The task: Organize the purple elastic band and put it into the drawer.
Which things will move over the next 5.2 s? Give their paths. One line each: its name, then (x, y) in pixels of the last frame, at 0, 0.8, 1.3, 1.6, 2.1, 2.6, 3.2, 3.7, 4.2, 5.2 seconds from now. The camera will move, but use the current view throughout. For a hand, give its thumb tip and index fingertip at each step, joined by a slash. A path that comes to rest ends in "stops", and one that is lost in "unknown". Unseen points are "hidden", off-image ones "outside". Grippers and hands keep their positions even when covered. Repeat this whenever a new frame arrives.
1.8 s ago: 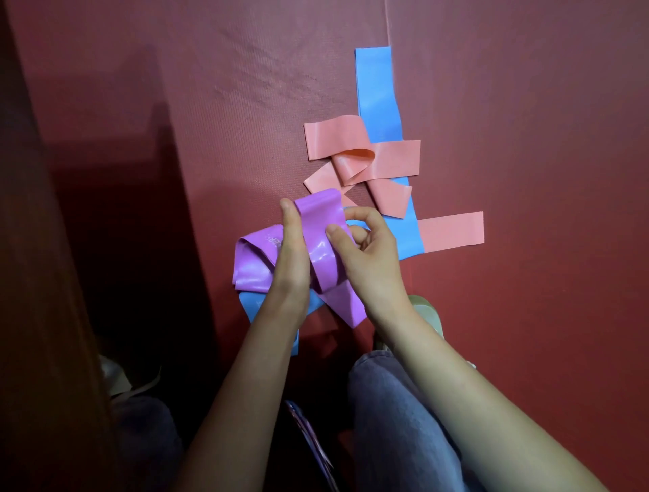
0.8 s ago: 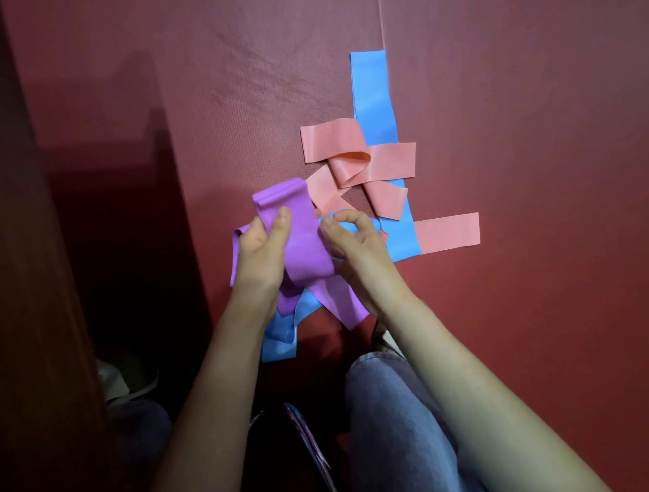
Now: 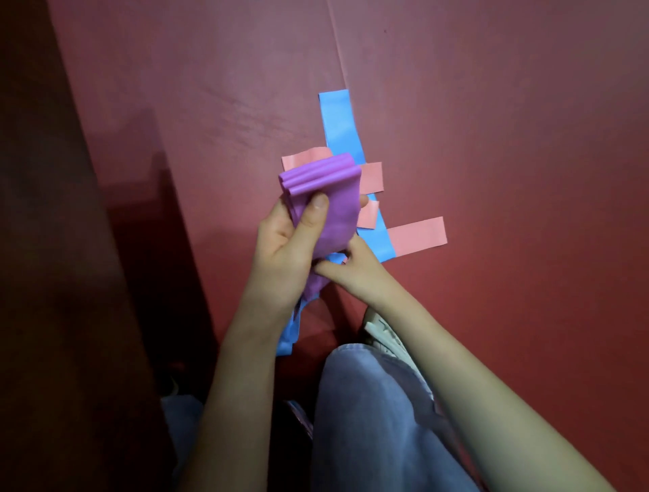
purple elastic bands: (330, 223) (385, 197) (428, 191) (290, 214) hidden hidden outside outside outside outside
right hand: (311, 266)/(310, 243) (406, 326)/(396, 307) outside/(512, 390) outside unknown

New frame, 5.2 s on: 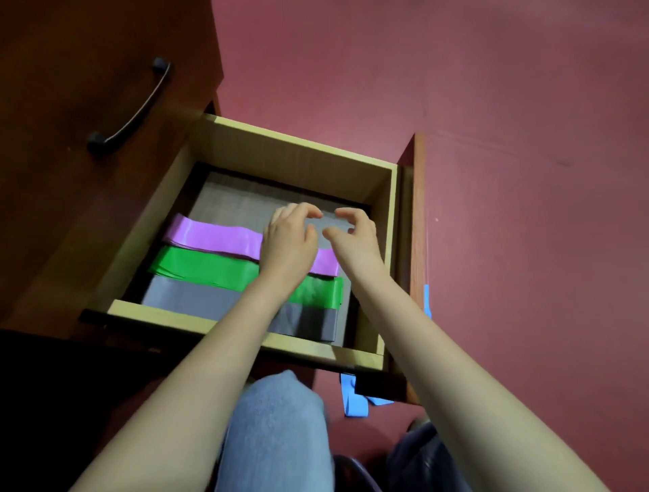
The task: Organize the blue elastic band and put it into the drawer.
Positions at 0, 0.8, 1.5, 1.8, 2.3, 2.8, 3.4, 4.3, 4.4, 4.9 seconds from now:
blue elastic band: (355, 398) (355, 398) (355, 398) (367, 402) (385, 367) (407, 364) (392, 360) (388, 350) (381, 358) (372, 364)
left hand: (304, 225)/(315, 211) (496, 336)/(507, 332) (380, 366)/(379, 347) (369, 380)/(371, 374) (406, 345)/(411, 343) (412, 356)/(413, 354) (401, 332)/(413, 327) (414, 319)/(420, 324) (413, 318)/(418, 325) (395, 331)/(390, 333)
right hand: (329, 228)/(333, 209) (517, 354)/(520, 345) (425, 364)/(420, 357) (396, 378)/(393, 368) (402, 351)/(399, 349) (429, 348)/(436, 355) (410, 359)/(405, 347) (393, 354)/(389, 353) (383, 371)/(378, 370) (399, 381)/(388, 367)

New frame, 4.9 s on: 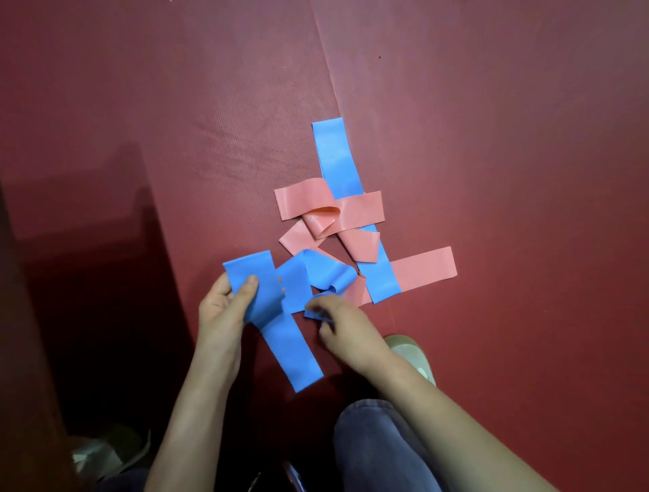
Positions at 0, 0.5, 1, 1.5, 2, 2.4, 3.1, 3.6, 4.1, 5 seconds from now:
blue elastic band: (272, 317) (271, 323) (267, 322) (253, 280) (263, 294) (280, 326) (281, 334) (279, 335) (278, 336) (263, 286)
blue elastic band: (319, 272) (320, 268) (300, 268) (277, 303) (260, 328) (257, 303) (250, 296) (253, 295) (267, 293) (308, 300)
left hand: (264, 269)/(265, 267) (258, 289)/(266, 274) (261, 282)/(267, 271) (213, 257)/(210, 247) (242, 256)/(249, 255) (261, 250)/(286, 254) (251, 246)/(274, 251) (239, 237)/(265, 251) (268, 249)/(279, 260) (305, 270)/(300, 290)
right hand: (327, 322)/(306, 302) (305, 317)/(298, 311) (299, 302)/(302, 308) (311, 268)/(307, 287) (302, 286)/(293, 283) (282, 266)/(293, 224) (290, 314)/(290, 260) (301, 326)/(311, 333) (368, 292)/(365, 278) (395, 289)/(390, 279)

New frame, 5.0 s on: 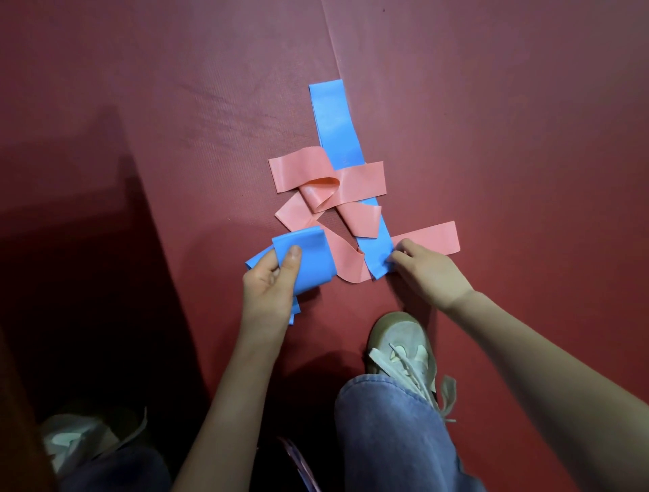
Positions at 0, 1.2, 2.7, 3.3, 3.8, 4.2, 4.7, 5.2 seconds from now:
blue elastic band: (309, 266) (295, 232) hidden hidden hidden hidden hidden hidden
blue elastic band: (347, 157) (316, 272) (367, 227) hidden hidden hidden hidden outside
left hand: (303, 244)/(298, 266) (289, 241)/(308, 236) (399, 228)/(456, 207) unknown
right hand: (397, 266)/(392, 255) (320, 235)/(315, 234) (337, 290)/(338, 219) (547, 457)/(513, 486) unknown

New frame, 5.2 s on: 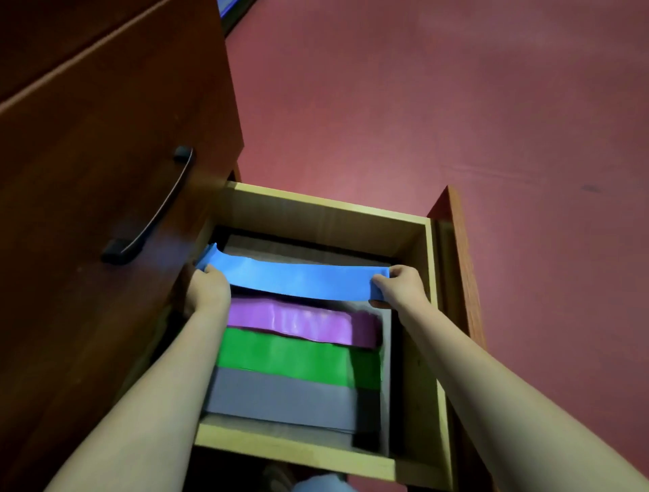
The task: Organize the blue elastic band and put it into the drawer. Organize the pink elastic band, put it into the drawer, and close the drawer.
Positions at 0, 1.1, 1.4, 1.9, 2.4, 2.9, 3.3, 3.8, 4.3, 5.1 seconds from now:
blue elastic band: (296, 280) (295, 287) (274, 281) (274, 281) hidden hidden hidden hidden hidden hidden
pink elastic band: (446, 409) (446, 409) (446, 409) (446, 409) (446, 409) (433, 420) (432, 420) (479, 411) (449, 427) (444, 422)
pink elastic band: outside outside outside outside outside outside outside outside outside (462, 415)
left hand: (202, 264)/(190, 265) (225, 273)/(215, 259) (346, 261)/(359, 245) outside (511, 410)/(525, 403) (420, 362)/(398, 351) (415, 362)/(412, 359) (480, 408)/(487, 399) (439, 399)/(448, 393) (433, 389)/(446, 387)
right hand: (373, 277)/(375, 280) (357, 283)/(376, 267) (398, 282)/(400, 262) outside (570, 439)/(579, 434) (490, 419)/(495, 412) (478, 431)/(481, 423) (465, 420)/(467, 409) (443, 454)/(427, 426) (476, 397)/(480, 399)

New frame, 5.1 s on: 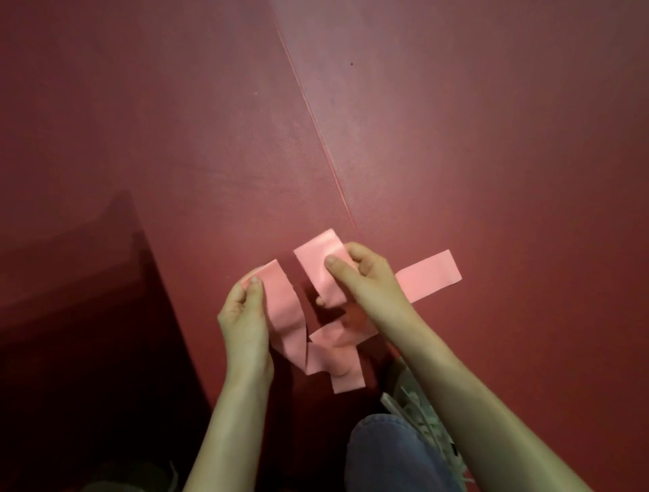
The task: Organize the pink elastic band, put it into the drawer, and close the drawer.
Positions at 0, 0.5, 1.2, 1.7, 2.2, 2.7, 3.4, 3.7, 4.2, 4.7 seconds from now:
pink elastic band: (286, 320) (309, 348) hidden hidden hidden hidden hidden hidden hidden hidden
pink elastic band: (330, 279) (310, 294) (300, 283) (284, 293) (281, 311) (273, 295) (291, 318) (287, 313) (323, 284) (323, 285)
pink elastic band: (411, 284) (411, 284) (411, 284) (411, 284) (411, 284) (411, 284) (411, 284) (411, 284) (398, 299) (373, 304)
left hand: (257, 276)/(268, 266) (278, 250)/(317, 255) (290, 219)/(308, 227) (271, 236)/(280, 237) (265, 238)/(273, 244) (236, 225)/(264, 226) (267, 252)/(276, 261) (265, 246)/(273, 257) (318, 247)/(328, 257) (320, 248)/(332, 257)
right hand: (321, 257)/(320, 262) (302, 270)/(316, 262) (286, 307)/(302, 300) (283, 348)/(276, 354) (283, 360)/(277, 347) (307, 358)/(308, 374) (307, 378)/(306, 326) (355, 310)/(350, 301) (441, 280)/(462, 270) (400, 275)/(411, 278)

